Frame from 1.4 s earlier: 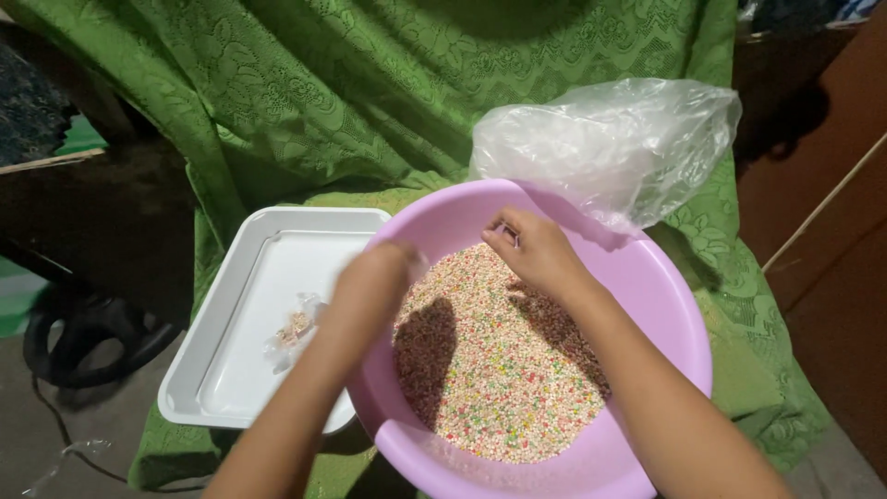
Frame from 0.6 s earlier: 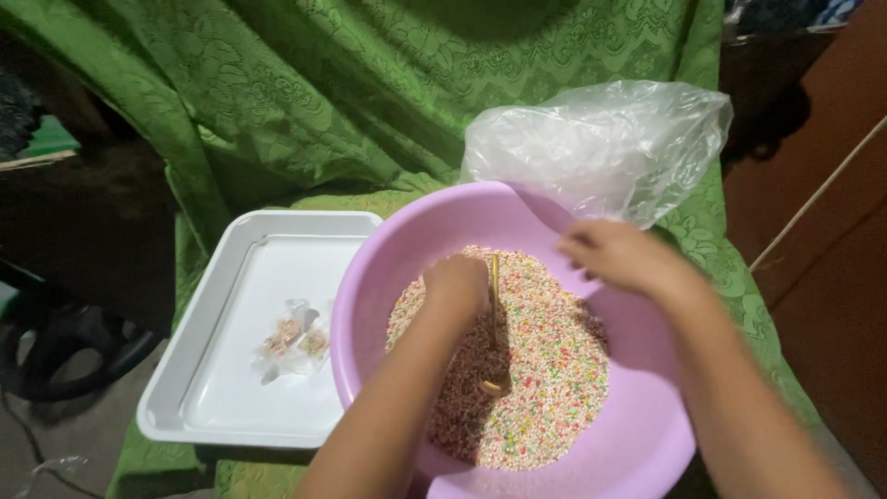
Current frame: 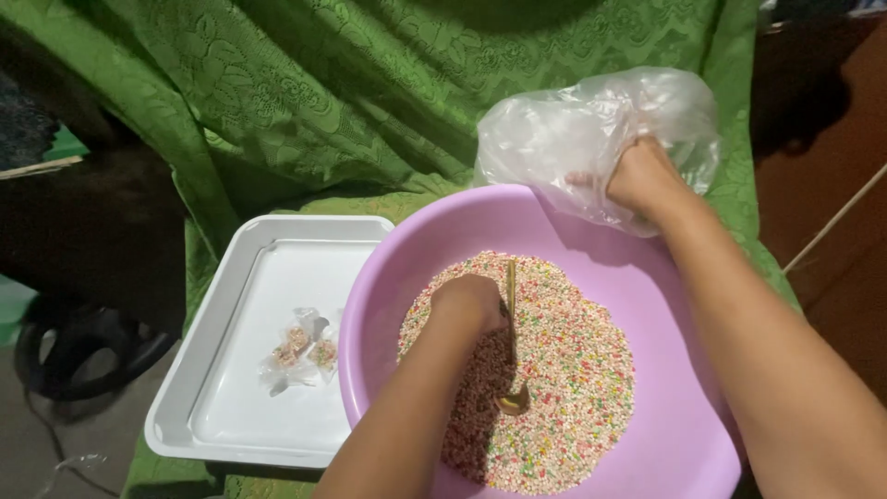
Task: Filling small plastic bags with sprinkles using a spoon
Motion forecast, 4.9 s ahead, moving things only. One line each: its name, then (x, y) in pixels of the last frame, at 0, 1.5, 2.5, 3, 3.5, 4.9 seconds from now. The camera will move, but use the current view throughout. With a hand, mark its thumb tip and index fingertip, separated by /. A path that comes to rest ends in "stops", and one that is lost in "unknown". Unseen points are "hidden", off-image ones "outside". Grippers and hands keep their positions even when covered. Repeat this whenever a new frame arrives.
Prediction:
gold long-handled spoon: (511, 342) (511, 342) (511, 342) (511, 342) (542, 329) (593, 209)
large clear plastic bag: (599, 146) (589, 157) (604, 177) (598, 185) (622, 175) (622, 175)
small clear plastic bag: hidden (475, 297) (469, 293) (456, 307) (464, 293) (464, 296)
left hand: (504, 326)/(484, 310) (448, 200)/(462, 215) (502, 272)/(490, 276) (479, 230)/(484, 238) (490, 239)/(488, 250) (477, 242)/(470, 275)
right hand: (564, 180)/(618, 198) (525, 299)/(517, 284) (555, 236)/(557, 221) (519, 278)/(528, 291) (528, 286)/(528, 288) (626, 173)/(610, 187)

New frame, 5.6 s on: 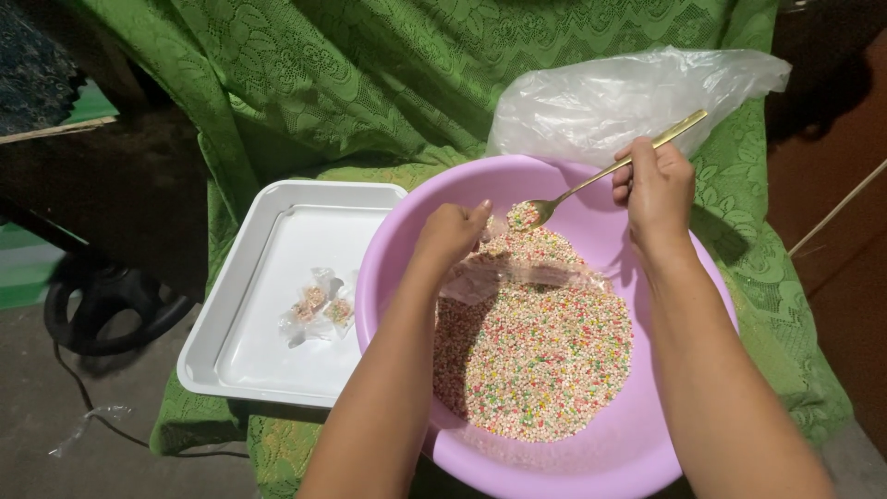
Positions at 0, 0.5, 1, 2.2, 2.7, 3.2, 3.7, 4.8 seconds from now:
gold long-handled spoon: (604, 173) (573, 173) hidden (583, 199) (561, 209) (610, 174) (575, 171) (563, 259)
small clear plastic bag: (477, 261) (480, 260) (486, 247) (464, 257) (464, 268) (464, 262) (470, 256) (503, 232)
left hand: (491, 207)/(485, 243) (498, 199)/(501, 236) (476, 176)/(494, 203) (469, 156)/(483, 182) (464, 167)/(476, 202) (477, 187)/(480, 224) (495, 186)/(502, 228) (498, 161)/(505, 167)
right hand: (634, 147)/(621, 157) (590, 149)/(573, 174) (517, 201)/(507, 184) (572, 154)/(548, 169) (580, 192)/(559, 202) (642, 157)/(626, 159) (602, 146)/(575, 171) (490, 213)/(499, 197)

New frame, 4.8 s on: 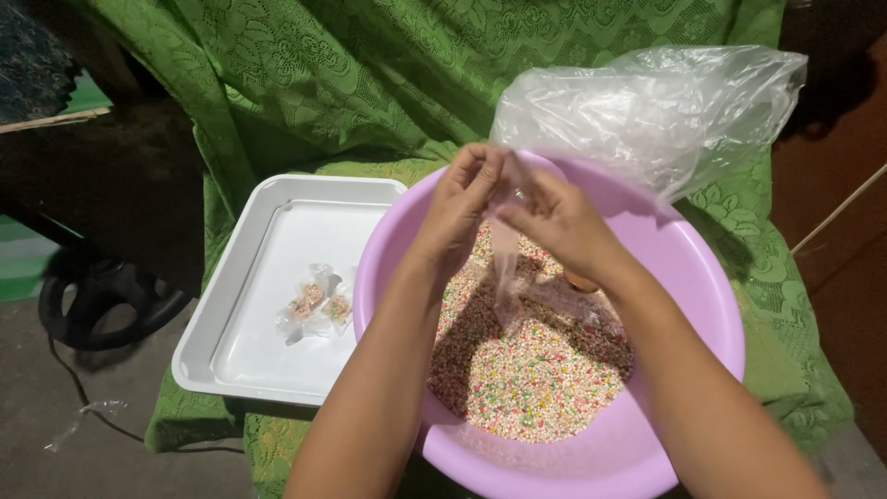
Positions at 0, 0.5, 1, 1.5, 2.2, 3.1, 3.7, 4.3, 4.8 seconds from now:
gold long-handled spoon: (565, 256) (622, 201) (582, 254) (546, 228) (573, 230) (566, 258) (561, 279) (581, 226) (567, 217)
small clear plastic bag: (504, 229) (538, 190) (514, 206) (502, 198) (509, 206) (324, 259) stops
small clear plastic bag: (561, 297) (561, 297) (561, 297) (561, 297) (561, 297) (561, 297) (523, 276) (462, 305) (467, 307)
left hand: (499, 155)/(506, 161) (517, 228)/(507, 212) (511, 200)/(518, 187) (506, 195)/(503, 184) (522, 189)/(522, 197) (417, 134)/(434, 161) (510, 201)/(509, 210) (498, 181)/(493, 191) (527, 235)/(512, 216)
right hand: (491, 208)/(500, 192) (597, 155)/(595, 144) (536, 212)/(538, 213) (492, 227)/(515, 194) (523, 200)/(525, 187) (515, 241)/(526, 235) (502, 263)/(498, 263) (551, 175)/(545, 179) (520, 200)/(529, 211)

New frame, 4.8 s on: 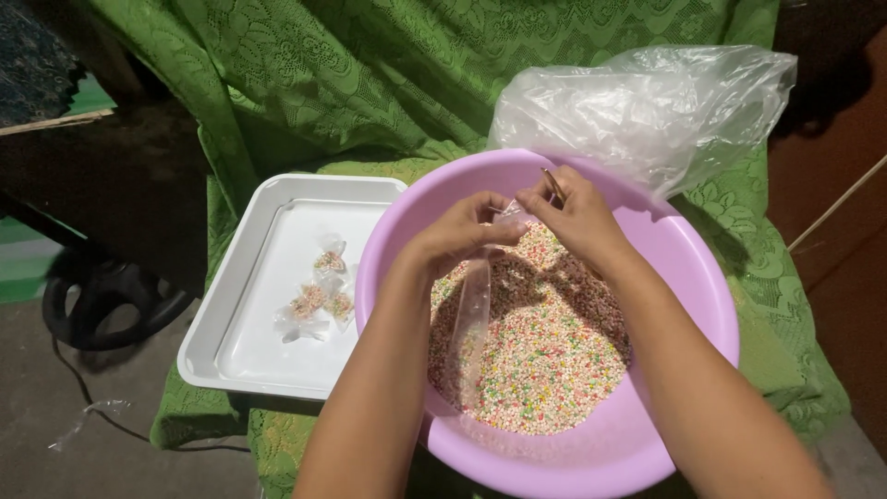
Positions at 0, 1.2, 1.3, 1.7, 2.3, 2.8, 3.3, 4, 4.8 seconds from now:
gold long-handled spoon: (568, 215) (542, 216) (534, 224) (585, 189) (609, 172) (609, 174) (609, 177) (607, 173) (583, 176)
small clear plastic bag: (474, 298) (457, 279) (453, 281) (447, 284) (454, 285) (457, 289) (458, 286) (464, 280) (473, 285)
left hand: (529, 233)/(514, 215) (491, 190)/(479, 192) (491, 193)/(485, 203) (479, 194)/(466, 228) (484, 198)/(475, 235) (479, 186)/(461, 212) (482, 208)/(476, 210) (475, 197)/(474, 221) (490, 203)/(490, 228)
right hand: (522, 199)/(531, 209) (569, 180)/(554, 202) (554, 193)/(540, 209) (646, 145)/(614, 164) (687, 131)/(647, 147) (683, 132)/(644, 150) (679, 132)/(642, 151) (685, 126)/(645, 147) (646, 126)/(613, 153)

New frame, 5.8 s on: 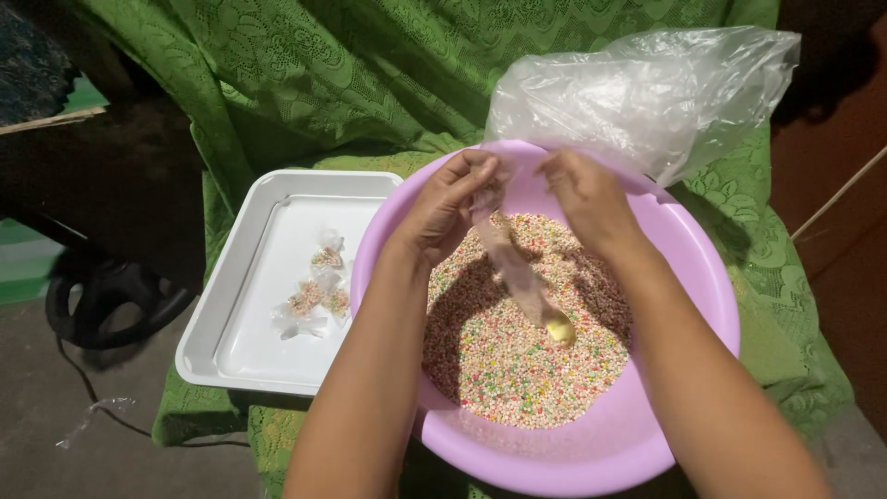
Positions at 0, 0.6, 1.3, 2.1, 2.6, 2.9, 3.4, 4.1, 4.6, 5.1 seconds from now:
large clear plastic bag: (639, 100) (639, 100) (639, 100) (639, 100) (639, 100) (639, 100) (639, 100) (626, 111) (627, 117) (627, 110)
small clear plastic bag: (502, 247) (519, 225) (531, 173) (490, 187) (498, 178) (298, 164) (328, 187) (366, 216) stops
small clear plastic bag: hidden hidden hidden hidden hidden hidden hidden hidden (515, 235) (466, 260)
left hand: (494, 165)/(494, 161) (533, 257)/(544, 233) (508, 218)/(494, 211) (498, 181)/(490, 168) (500, 178)/(494, 185) (326, 155)/(313, 169) (358, 149)/(337, 187) (420, 139)/(365, 147) (528, 168)/(554, 200) (470, 178)/(456, 173)
right hand: (546, 165)/(540, 175) (568, 128)/(570, 128) (623, 129)/(610, 121) (480, 210)/(503, 182) (516, 201)/(518, 195) (500, 248)/(510, 238) (535, 185)/(539, 172) (729, 113)/(717, 119) (528, 256)/(508, 240) (517, 332)/(521, 331)

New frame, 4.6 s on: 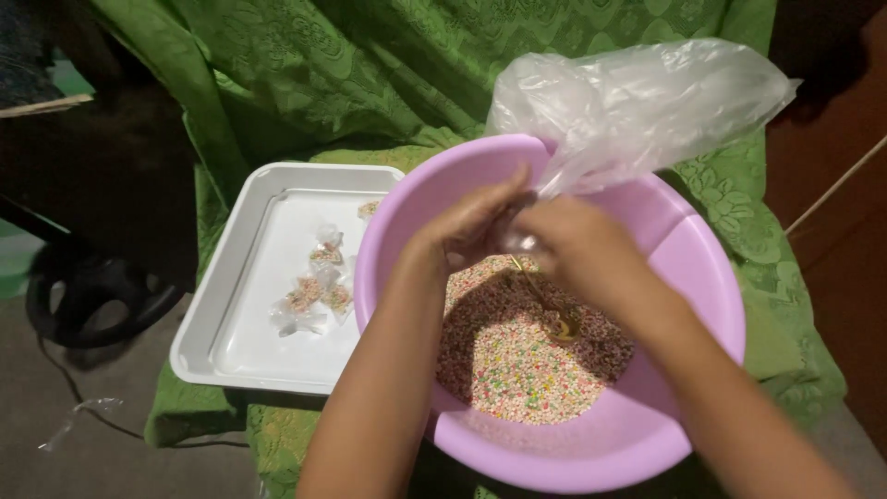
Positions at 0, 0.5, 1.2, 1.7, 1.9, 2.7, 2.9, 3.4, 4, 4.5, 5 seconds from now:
gold long-handled spoon: (535, 288) (535, 288) (535, 288) (535, 288) (535, 288) (535, 288) (535, 288) (570, 224) (556, 206) (613, 165) (605, 167)
small clear plastic bag: (518, 229) (466, 254) (480, 207) (494, 215) (463, 247) (479, 224) (471, 245) (469, 252) (478, 260) (478, 259) (487, 260)
small clear plastic bag: hidden (536, 240) (566, 250) (599, 291) (590, 283) (601, 291) (599, 291) (590, 291) stops
left hand: (534, 160)/(557, 194) (471, 172)/(456, 167) (483, 196)/(476, 200) (494, 204)/(494, 217) (515, 222)/(503, 195) (452, 129)/(461, 154) (483, 160)/(477, 153) (502, 181)/(490, 171) (494, 196)/(490, 198) (481, 180)/(483, 205) (506, 189)/(503, 213)
right hand: (531, 249)/(511, 233) (517, 325)/(521, 325) (575, 314)/(601, 305) (513, 227)/(511, 203) (547, 203)/(547, 198) (553, 253)/(556, 239) (524, 262)/(522, 251) (546, 203)/(553, 219) (558, 200)/(548, 208) (627, 155)/(613, 158) (616, 155)/(601, 160)

